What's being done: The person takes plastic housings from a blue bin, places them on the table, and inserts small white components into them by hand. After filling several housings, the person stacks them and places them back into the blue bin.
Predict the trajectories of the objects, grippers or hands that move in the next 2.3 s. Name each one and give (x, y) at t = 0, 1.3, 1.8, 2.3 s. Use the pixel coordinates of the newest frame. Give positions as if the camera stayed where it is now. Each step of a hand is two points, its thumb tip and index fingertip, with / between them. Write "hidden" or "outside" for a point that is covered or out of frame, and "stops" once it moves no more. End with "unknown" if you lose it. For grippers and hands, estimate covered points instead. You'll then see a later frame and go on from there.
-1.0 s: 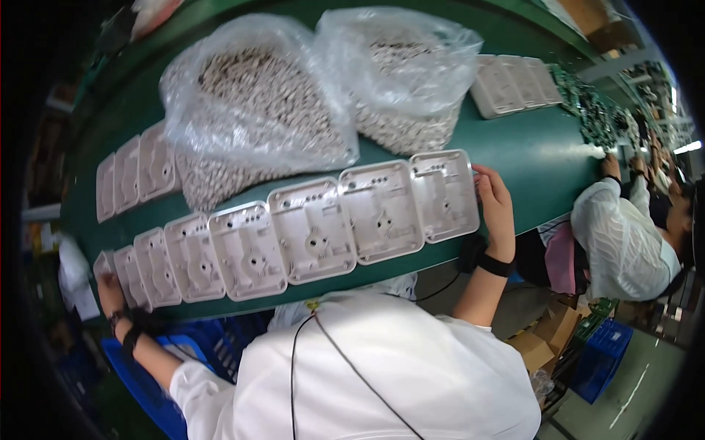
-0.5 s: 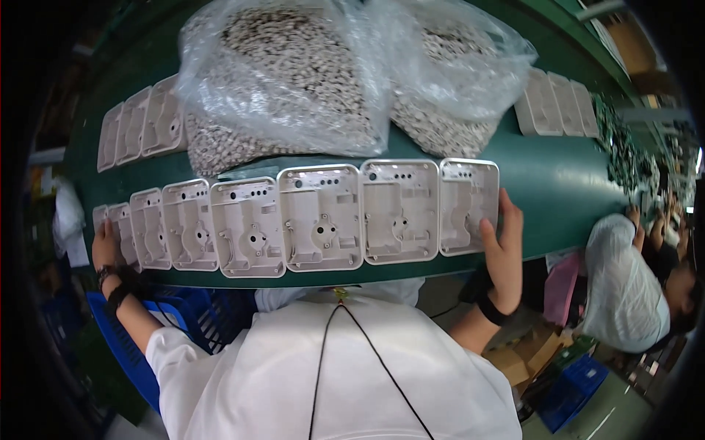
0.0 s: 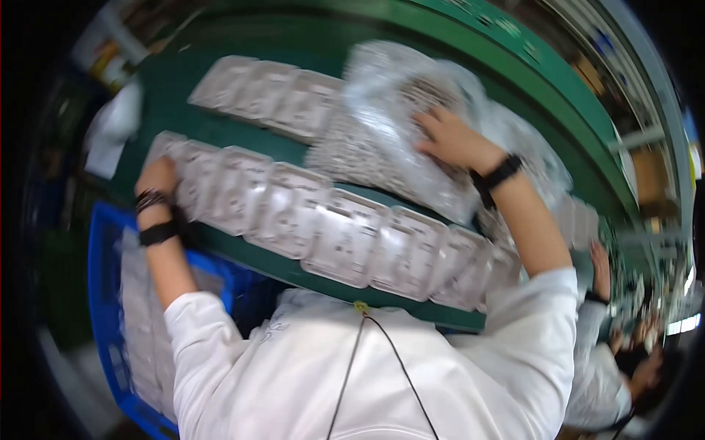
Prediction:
handful of small white components: hidden (401, 50) (386, 303) (410, 286)
left hand: (174, 163)/(170, 167) (323, 103)/(344, 119) (363, 280)/(397, 276) (387, 256)/(409, 259)
right hand: (422, 143)/(417, 117) (387, 42)/(397, 50) (368, 330)/(379, 326) (397, 324)/(401, 328)

